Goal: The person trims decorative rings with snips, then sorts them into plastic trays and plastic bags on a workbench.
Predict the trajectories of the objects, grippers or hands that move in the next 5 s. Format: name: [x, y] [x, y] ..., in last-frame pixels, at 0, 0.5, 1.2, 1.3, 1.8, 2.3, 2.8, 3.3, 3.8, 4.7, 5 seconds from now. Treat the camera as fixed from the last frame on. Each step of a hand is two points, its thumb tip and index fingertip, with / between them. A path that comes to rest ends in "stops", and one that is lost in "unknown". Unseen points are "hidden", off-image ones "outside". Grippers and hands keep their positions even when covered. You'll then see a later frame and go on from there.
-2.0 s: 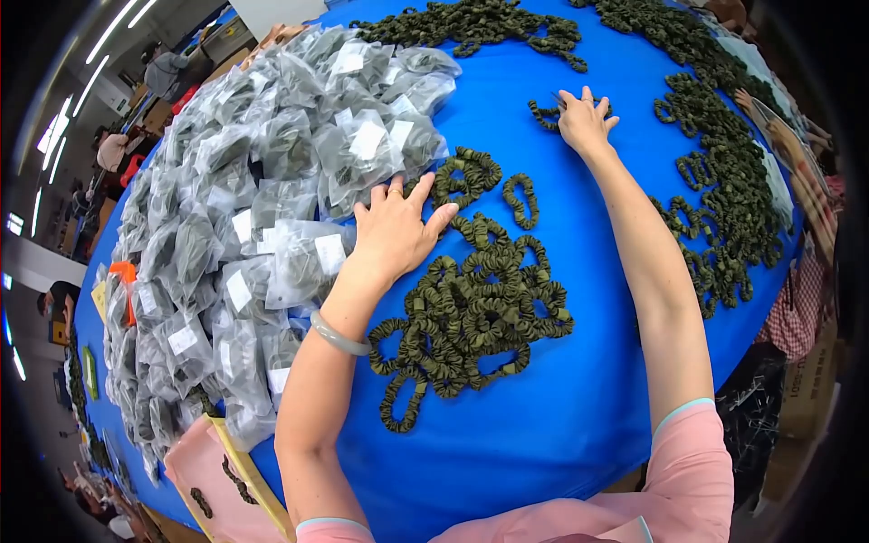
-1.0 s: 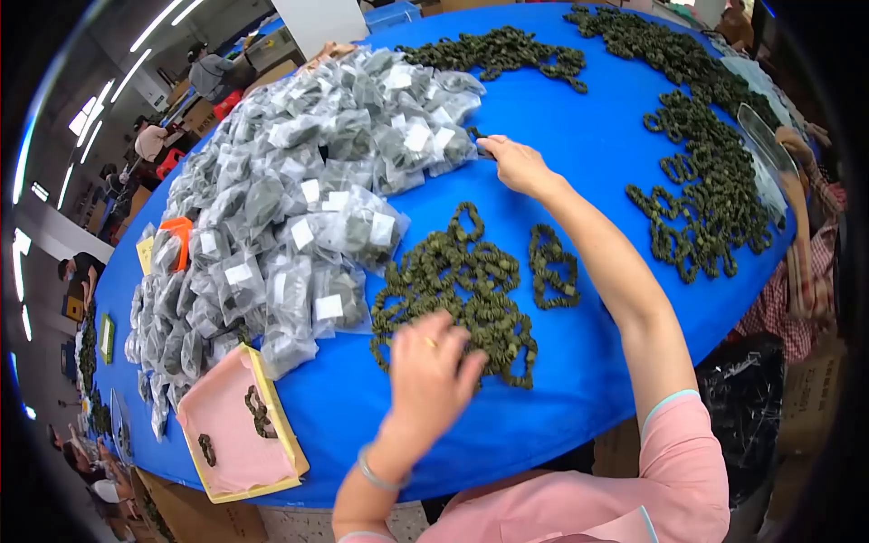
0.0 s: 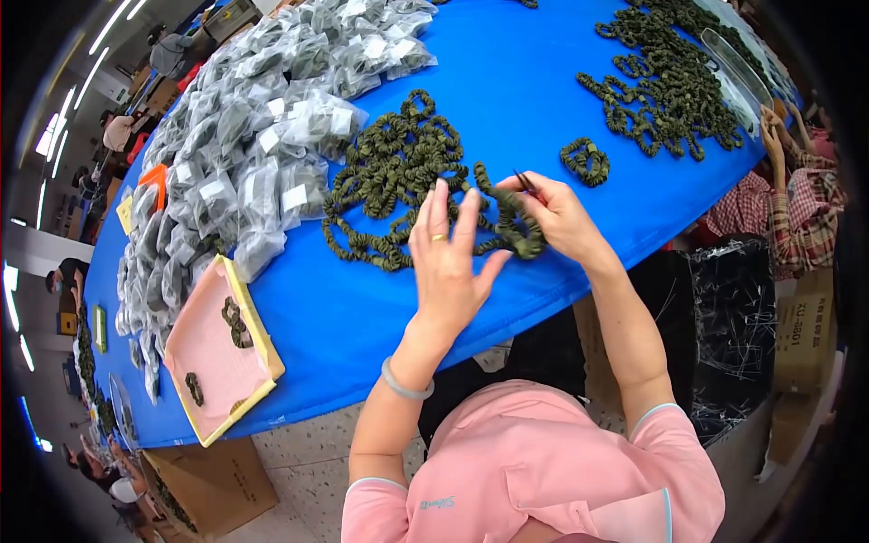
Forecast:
red-handled thread snips: [530, 187] [573, 192] [537, 284] [534, 295] [529, 293] [532, 291] [530, 294] [532, 295] [559, 276] [563, 261] [556, 265]
olive green scrunchie ring: hidden [522, 212] [504, 290] [509, 291] [518, 288] [519, 279] [518, 277] [485, 269] [527, 267] hidden hidden
olive green scrunchie ring: hidden [532, 232] [532, 232] [532, 232] [532, 232] [532, 232] [532, 232] [532, 232] [532, 232] [534, 285] [518, 288]
left hand: [496, 244]/[480, 204] [427, 235]/[414, 194] [493, 301]/[498, 280] [497, 307]/[501, 285] [507, 311]/[513, 285] [512, 310]/[515, 286] [514, 311]/[513, 288] [485, 302]/[494, 287] [524, 302]/[532, 285] [523, 292]/[530, 282] [505, 298]/[508, 286]
right hand: [518, 203]/[506, 195] [553, 203]/[541, 196] [528, 291]/[529, 264] [522, 310]/[521, 281] [527, 307]/[525, 282] [529, 305]/[529, 282] [532, 303]/[531, 283] [527, 310]/[525, 284] [533, 293]/[533, 291] [538, 279]/[530, 266] [543, 273]/[545, 260]

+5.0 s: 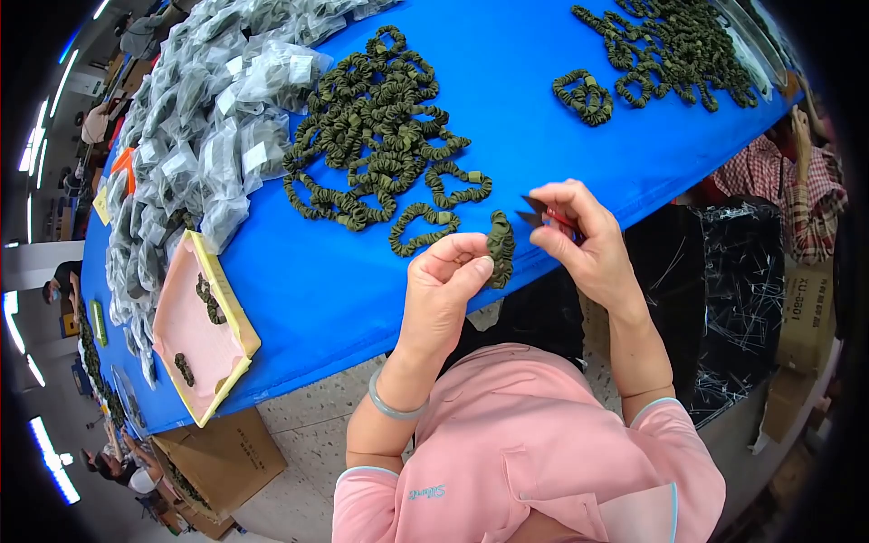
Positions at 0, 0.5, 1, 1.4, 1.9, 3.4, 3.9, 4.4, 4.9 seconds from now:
red-handled thread snips: [549, 220] [532, 240] [550, 205] [530, 234] [515, 242] [599, 165] [540, 204] [528, 214] [505, 233]
olive green scrunchie ring: [500, 250] [502, 252] [499, 236] [462, 243] [463, 250] hidden hidden hidden hidden
olive green scrunchie ring: [458, 185] [458, 185] [458, 185] [458, 185] [458, 185] [468, 173] [475, 211] [482, 252] [482, 247]
left hand: [485, 261]/[488, 245] [487, 264]/[488, 241] [502, 263]/[508, 250] [484, 260]/[481, 250] [481, 261]/[481, 259] [466, 200]/[458, 179] [450, 218]/[465, 195] [464, 242]/[475, 235] [457, 237]/[468, 228]
right hand: [532, 229]/[534, 213] [526, 259]/[519, 228] [514, 230]/[512, 239] [518, 246]/[518, 219] [522, 256]/[514, 229] [574, 159]/[577, 132] [508, 225]/[504, 216] [506, 250]/[503, 225] [513, 245]/[502, 216]

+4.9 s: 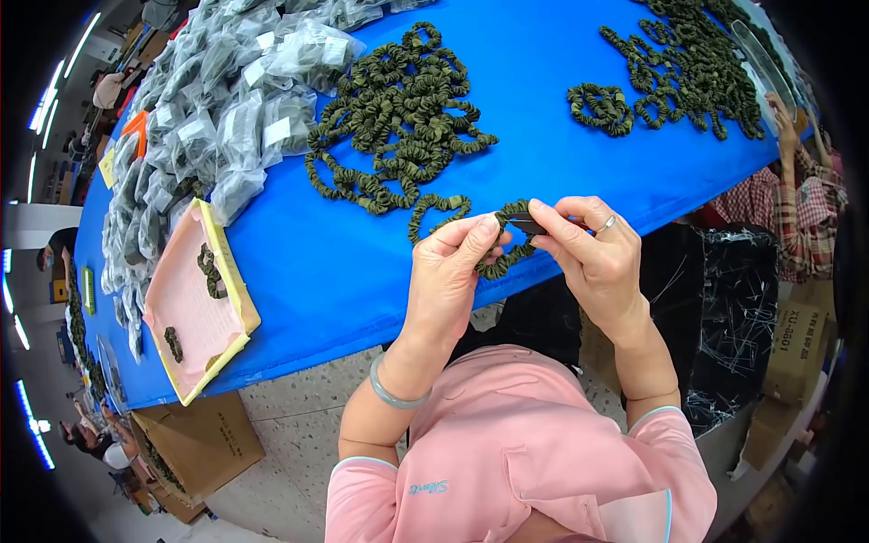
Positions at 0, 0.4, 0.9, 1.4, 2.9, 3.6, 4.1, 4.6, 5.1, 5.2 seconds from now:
red-handled thread snips: [534, 227] [529, 223] [541, 233] [527, 233] [569, 198] [569, 197] [558, 201] [562, 203] stops
olive green scrunchie ring: [506, 240] [507, 243] [482, 223] [481, 227] [560, 230] [569, 225] [548, 193] [557, 189] stops
left hand: [488, 225]/[497, 219] [490, 228]/[501, 218] [496, 239]/[484, 205] [495, 241]/[487, 207] [523, 223]/[523, 204] [531, 220]/[536, 207] [521, 208]/[516, 191] [531, 215]/[531, 191] unknown
right hand: [539, 240]/[535, 210] [544, 234]/[536, 209] [542, 249]/[540, 218] [530, 252]/[527, 219] [552, 205]/[546, 196] [557, 203]/[555, 193] [560, 225]/[560, 192] unknown

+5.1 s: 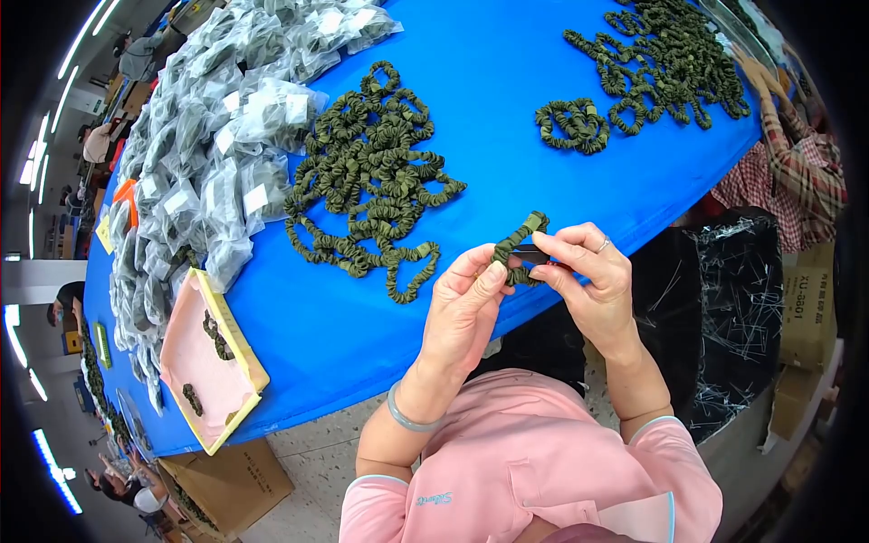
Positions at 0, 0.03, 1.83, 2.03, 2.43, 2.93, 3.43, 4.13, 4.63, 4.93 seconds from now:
red-handled thread snips: [535, 254] [535, 255] [531, 263] [525, 261] [605, 169] [488, 292] [493, 288] stops
olive green scrunchie ring: [521, 249] [522, 249] [525, 256] [520, 253] [563, 144] [549, 172] stops
olive green scrunchie ring: [410, 271] [410, 271] [410, 271] [410, 271] [413, 263] [464, 287] [473, 304] [472, 303] [472, 291] [471, 290]
right hand: [536, 270]/[536, 239] [536, 271]/[536, 241] [538, 278]/[536, 253] [535, 269]/[534, 242] [570, 179]/[580, 148] [496, 307]/[490, 278] unknown

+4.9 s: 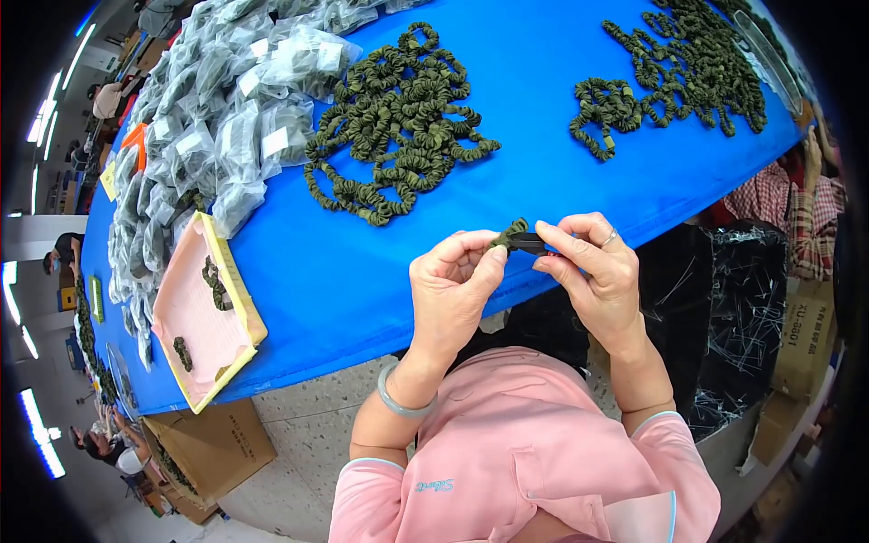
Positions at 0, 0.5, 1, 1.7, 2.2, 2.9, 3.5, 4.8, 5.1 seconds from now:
red-handled thread snips: [531, 243] [540, 241] [574, 212] [538, 242] [631, 145] [552, 190] [578, 191] [531, 245] [538, 240]
olive green scrunchie ring: [511, 239] [511, 239] [514, 238] [497, 231] [571, 119] [545, 73] stops
olive green scrunchie ring: hidden hidden hidden hidden hidden [481, 207] [490, 209] [500, 263] [505, 267]
left hand: [500, 256]/[502, 238] [503, 259]/[503, 240] [518, 263]/[525, 248] [506, 255]/[502, 242] [457, 201]/[450, 182] [440, 229]/[447, 213] [444, 232]/[454, 213] [491, 250]/[486, 237] [490, 249]/[491, 241]
right hand: [541, 260]/[539, 232] [541, 254]/[541, 231] [534, 234]/[531, 234] [536, 257]/[536, 225] [600, 146]/[606, 130] [524, 204]/[512, 197] [548, 206]/[532, 202] [528, 262]/[527, 228] [527, 258]/[526, 226]

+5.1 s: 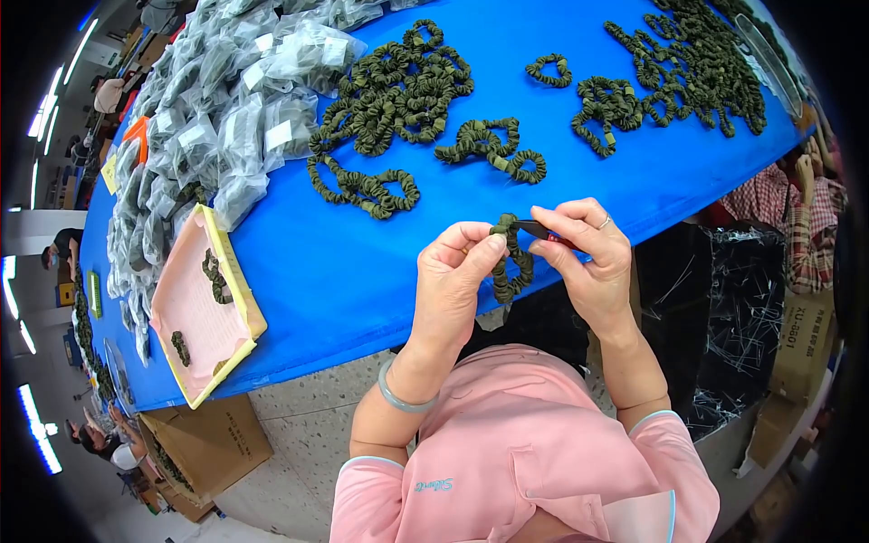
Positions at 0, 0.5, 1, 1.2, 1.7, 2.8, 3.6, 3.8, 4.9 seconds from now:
red-handled thread snips: [542, 232] [528, 233] [530, 235] [560, 232] [535, 239] [568, 209] [547, 226] [544, 225] [545, 214]
olive green scrunchie ring: [509, 258] [513, 271] [515, 273] [504, 229] [490, 231] [646, 152] stops
olive green scrunchie ring: [521, 166] [521, 166] [521, 166] [521, 166] [521, 166] [528, 195] [506, 195] [505, 195] [509, 238]
left hand: [495, 240]/[496, 232] [489, 240]/[500, 248] [497, 244]/[506, 247] [501, 248]/[499, 236] [501, 254]/[501, 238] [518, 230]/[511, 209] [501, 232]/[513, 220] [500, 232]/[512, 220] [487, 231]/[502, 227]
right hand: [531, 251]/[530, 218] [539, 246]/[535, 217] [540, 247]/[537, 219] [544, 253]/[546, 214] [538, 263]/[534, 222] [550, 227]/[550, 187] [543, 246]/[540, 211] [544, 244]/[542, 207] [525, 234]/[524, 216]

